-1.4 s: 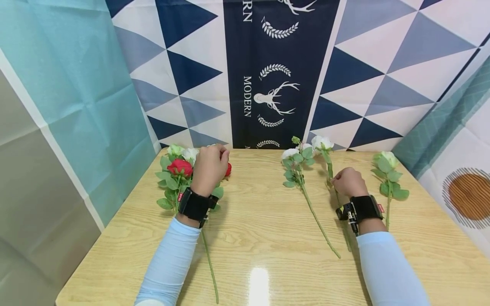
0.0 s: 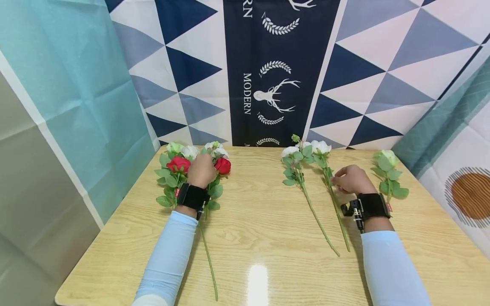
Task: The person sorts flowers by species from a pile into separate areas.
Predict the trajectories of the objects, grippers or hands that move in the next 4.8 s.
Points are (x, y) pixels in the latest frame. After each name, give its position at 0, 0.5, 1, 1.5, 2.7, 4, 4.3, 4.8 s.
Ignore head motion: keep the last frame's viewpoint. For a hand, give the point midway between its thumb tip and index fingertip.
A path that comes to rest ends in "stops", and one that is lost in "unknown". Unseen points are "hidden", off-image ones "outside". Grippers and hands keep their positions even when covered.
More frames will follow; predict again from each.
large white rose with broad leaves: (187, 173) (187, 173) (187, 173) (191, 173) (199, 164) (203, 140) (213, 136) (246, 138)
left hand: (221, 170) (220, 174) (220, 181) (219, 180) (215, 165) (213, 141) (224, 140) (255, 150)
right hand: (341, 178) (339, 175) (336, 173) (336, 171) (334, 170) (332, 163) (325, 158) (309, 151)

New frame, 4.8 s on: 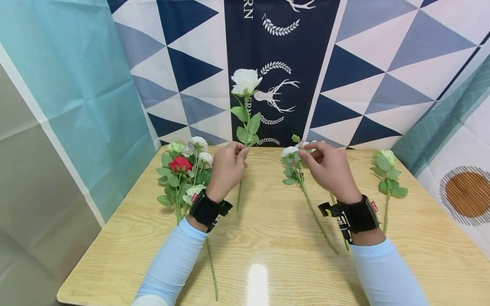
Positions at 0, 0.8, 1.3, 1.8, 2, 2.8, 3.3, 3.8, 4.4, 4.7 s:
large white rose with broad leaves: (247, 139) (280, 155) (285, 154) (288, 153) (286, 157) (283, 150) (281, 151) (272, 147) (265, 143) (276, 140)
left hand: (256, 150) (288, 174) (289, 175) (281, 170) (280, 169) (287, 170) (291, 176) (284, 166) (281, 162) (275, 159)
right hand: (309, 151) (289, 156) (291, 157) (288, 161) (287, 159) (291, 157) (291, 158) (285, 163) (280, 172) (290, 168)

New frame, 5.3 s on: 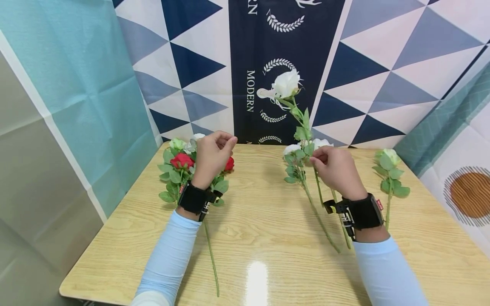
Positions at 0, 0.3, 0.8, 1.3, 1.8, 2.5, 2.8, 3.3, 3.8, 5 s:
large white rose with broad leaves: (308, 143) (317, 153) (318, 167) (313, 172) stops
pale green rose with bare stem: (207, 233) (207, 233) (207, 233) (207, 233) (207, 233) (207, 233) (207, 233) (207, 231) (210, 218) (259, 166)
left hand: (244, 140) (231, 136) (221, 137) (215, 151) (203, 162) (206, 171) (206, 178) (204, 186) (208, 173) (248, 136)
right hand: (320, 160) (327, 165) (334, 178) (329, 184) (328, 182) (329, 178) (328, 177) (326, 175) (313, 171) (268, 172)

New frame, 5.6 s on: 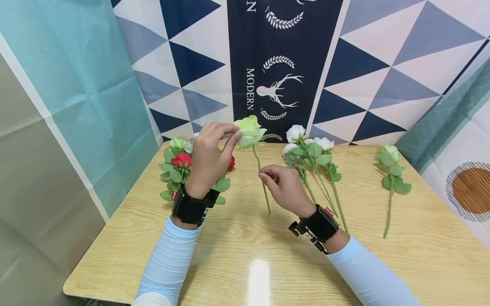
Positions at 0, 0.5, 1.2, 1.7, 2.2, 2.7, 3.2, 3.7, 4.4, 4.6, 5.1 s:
pale green rose with bare stem: (259, 163) (270, 153) (266, 155) (267, 159) (268, 163) (262, 153) (300, 135) (335, 123) (364, 135) (367, 145) (368, 166)
left hand: (248, 132) (253, 139) (279, 154) (275, 155) (274, 154) (275, 152) (247, 145) (223, 159) (219, 180) (221, 180) (222, 173)
right hand: (267, 175) (277, 166) (274, 168) (277, 166) (279, 166) (275, 167) (309, 146) (342, 132) (373, 139) (375, 147) (377, 171)

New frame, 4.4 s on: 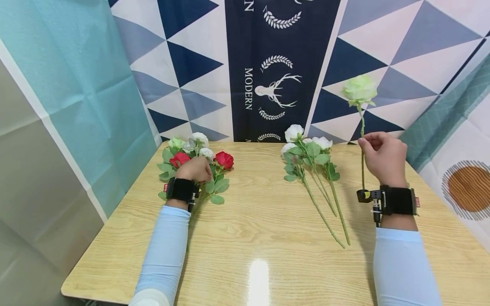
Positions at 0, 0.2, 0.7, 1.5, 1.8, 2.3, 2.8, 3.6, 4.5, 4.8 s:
pale green rose with bare stem: (362, 134) (365, 145) (367, 165) (370, 179) (367, 181) (359, 181) (363, 180) stops
red rose: (213, 180) (213, 180) (213, 180) (214, 179) (215, 177) (213, 169) (216, 161) (219, 154) (226, 141) (237, 144)
left hand: (218, 180) (220, 180) (221, 173) (224, 175) (223, 175) (221, 166) (219, 158) (226, 149) (230, 135) (239, 138)
right hand: (371, 138) (373, 146) (375, 171) (378, 185) (378, 184) (370, 188) (372, 188) (377, 186) (375, 158) (344, 147)

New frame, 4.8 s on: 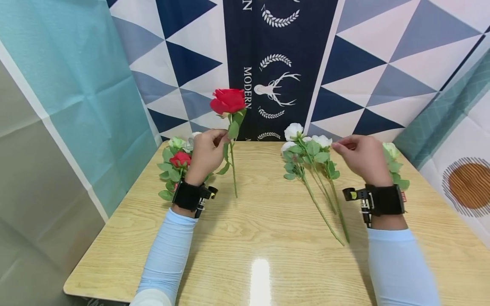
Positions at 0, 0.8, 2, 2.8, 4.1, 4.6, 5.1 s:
red rose: (231, 140) (257, 149) (260, 166) (256, 150) (258, 177) (261, 185) (262, 186)
left hand: (238, 137) (264, 148) (268, 166) (263, 152) (204, 158) (200, 165) (203, 170)
right hand: (343, 145) (267, 172) (269, 174) (266, 174) (274, 192) (279, 196) (276, 197)

